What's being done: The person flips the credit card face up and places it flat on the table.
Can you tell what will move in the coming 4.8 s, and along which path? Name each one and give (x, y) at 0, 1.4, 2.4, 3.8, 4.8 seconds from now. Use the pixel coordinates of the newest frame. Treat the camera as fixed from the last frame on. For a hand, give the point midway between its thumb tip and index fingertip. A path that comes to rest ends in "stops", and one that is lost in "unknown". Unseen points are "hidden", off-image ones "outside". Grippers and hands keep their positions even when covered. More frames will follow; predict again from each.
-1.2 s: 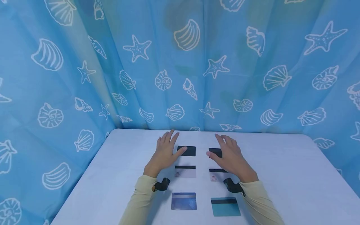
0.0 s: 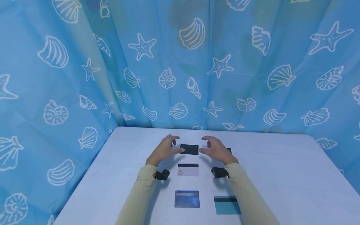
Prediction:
left hand: (185, 143) (185, 148) (185, 147) (190, 146) (195, 146)

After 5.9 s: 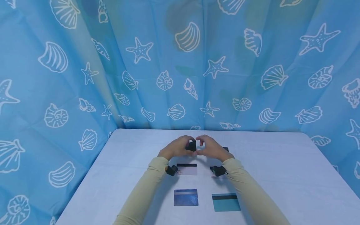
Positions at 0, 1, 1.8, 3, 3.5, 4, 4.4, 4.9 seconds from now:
left hand: (197, 146) (197, 144) (196, 143) (194, 142) (191, 142) (188, 144) (186, 145) (185, 148)

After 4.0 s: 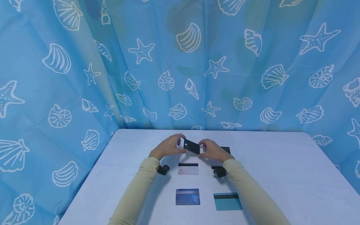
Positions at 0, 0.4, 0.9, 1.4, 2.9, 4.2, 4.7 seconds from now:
left hand: (189, 143) (187, 145) (186, 147) (186, 148) (186, 149) (197, 143) (204, 146)
right hand: (200, 149) (200, 149) (199, 149) (199, 150) (199, 150) (224, 138) (229, 142)

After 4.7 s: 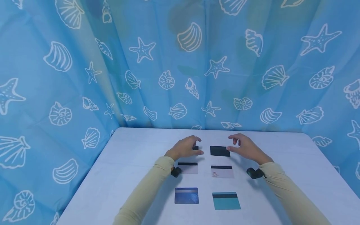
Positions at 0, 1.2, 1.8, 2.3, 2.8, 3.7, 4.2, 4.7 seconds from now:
left hand: (204, 146) (213, 148) (214, 149) (214, 149) (214, 150) (214, 150) (216, 149) (220, 148)
right hand: (229, 142) (229, 149) (228, 150) (228, 151) (228, 151) (228, 151) (229, 149) (229, 147)

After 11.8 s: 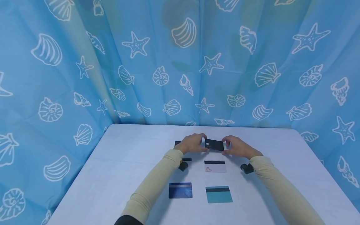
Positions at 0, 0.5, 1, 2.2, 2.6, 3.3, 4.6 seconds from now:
left hand: (209, 143) (208, 144) (208, 145) (208, 145) (207, 143) (195, 144) (181, 156)
right hand: (223, 145) (222, 146) (221, 147) (222, 147) (222, 142) (209, 139) (192, 155)

